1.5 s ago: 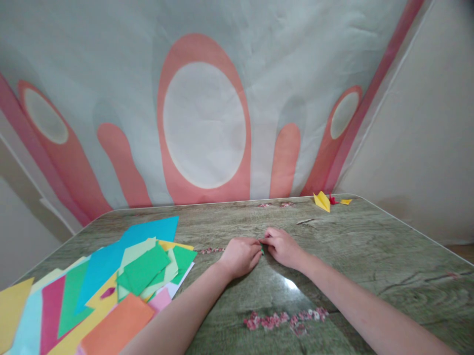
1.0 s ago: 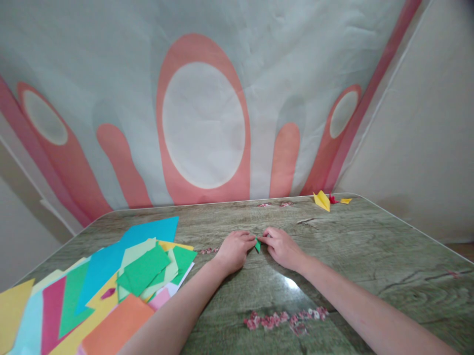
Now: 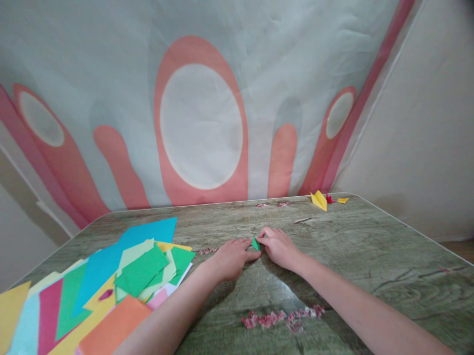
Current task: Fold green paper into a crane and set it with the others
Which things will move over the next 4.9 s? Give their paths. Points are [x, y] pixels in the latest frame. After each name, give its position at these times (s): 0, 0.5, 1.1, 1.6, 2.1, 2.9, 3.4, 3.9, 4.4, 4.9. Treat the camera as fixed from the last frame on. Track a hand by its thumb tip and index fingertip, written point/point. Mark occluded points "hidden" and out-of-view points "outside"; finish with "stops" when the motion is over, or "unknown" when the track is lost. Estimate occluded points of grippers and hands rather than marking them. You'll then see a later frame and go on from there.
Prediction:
left hand: [243, 264]/[262, 256] [239, 267]/[263, 258] [241, 262]/[257, 244] [243, 258]/[258, 244] [245, 256]/[258, 245] [243, 252]/[256, 249] [246, 252]/[257, 243] stops
right hand: [265, 244]/[256, 243] [270, 242]/[256, 238] [269, 242]/[257, 239] [268, 241]/[258, 239] [260, 239]/[257, 237] [258, 243]/[253, 242] [258, 245]/[253, 241] [258, 245]/[257, 245] [272, 254]/[254, 252] [272, 257]/[257, 255]

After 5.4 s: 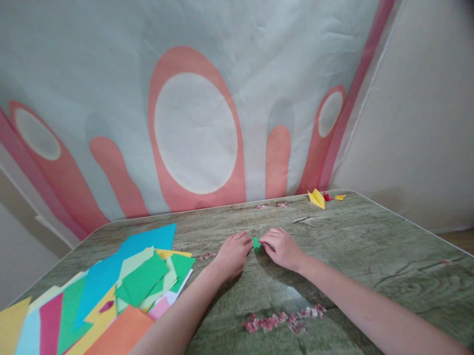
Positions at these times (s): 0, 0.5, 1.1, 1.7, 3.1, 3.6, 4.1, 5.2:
left hand: [247, 253]/[257, 245] [252, 250]/[258, 245] stops
right hand: [266, 246]/[259, 246] [261, 249]/[256, 241] [260, 248]/[256, 245] [261, 247]/[256, 245] [260, 243]/[256, 243] [260, 242]/[257, 243] [259, 240]/[259, 242] [259, 237]/[260, 242]

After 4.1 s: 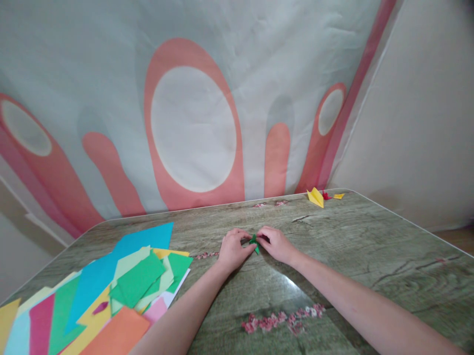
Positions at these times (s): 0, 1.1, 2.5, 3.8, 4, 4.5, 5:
left hand: [254, 246]/[253, 240] [252, 246]/[250, 238] [256, 247]/[256, 245] [252, 254]/[256, 252] [252, 257]/[257, 253] [248, 262]/[260, 254] unknown
right hand: [258, 239]/[258, 241] [258, 236]/[259, 241] [258, 237]/[259, 238] [260, 240]/[253, 237] [261, 239]/[252, 234] [265, 239]/[253, 232] [259, 248]/[252, 245]

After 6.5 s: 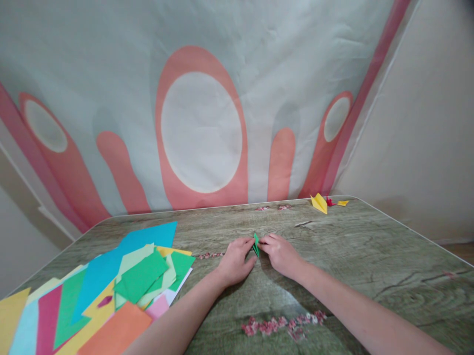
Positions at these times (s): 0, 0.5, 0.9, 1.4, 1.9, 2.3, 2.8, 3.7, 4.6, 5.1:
left hand: [255, 258]/[258, 241] [256, 261]/[260, 241] [257, 262]/[261, 241] [257, 262]/[261, 242] [257, 261]/[261, 243] [258, 261]/[261, 244] [259, 260]/[262, 245] [260, 259]/[263, 245] [261, 260]/[262, 250] [261, 260]/[262, 251]
right hand: [262, 250]/[257, 250] [264, 249]/[256, 249] [263, 243]/[256, 244] [262, 243]/[256, 242] [264, 242]/[258, 243] [263, 242]/[260, 245] [266, 243]/[259, 240] [268, 252]/[261, 248] [264, 248]/[258, 244] [262, 244]/[255, 238]

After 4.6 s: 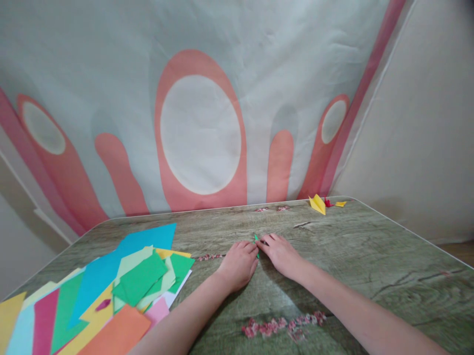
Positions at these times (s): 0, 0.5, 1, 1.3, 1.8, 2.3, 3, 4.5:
left hand: [261, 261]/[261, 251] [261, 261]/[261, 252] [261, 261]/[262, 255] [261, 261]/[262, 255] [259, 261]/[260, 256] [255, 257]/[255, 245] [258, 262]/[262, 247] [251, 243]/[254, 244]
right hand: [264, 249]/[258, 245] [261, 245]/[255, 239] [264, 242]/[254, 235] [269, 243]/[258, 236] [266, 252]/[259, 246] [267, 252]/[259, 245] [266, 252]/[259, 247] [262, 252]/[255, 251]

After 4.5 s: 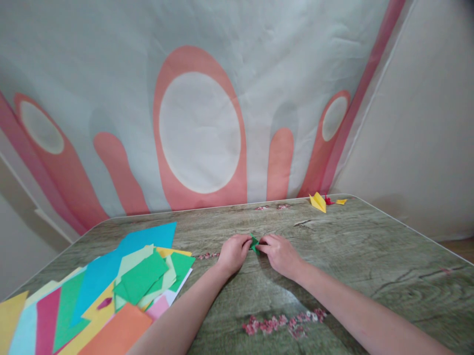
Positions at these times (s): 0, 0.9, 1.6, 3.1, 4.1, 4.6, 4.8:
left hand: [251, 242]/[254, 243] [251, 243]/[253, 241] [249, 242]/[251, 237] [248, 241]/[247, 234] [250, 250]/[254, 245] stops

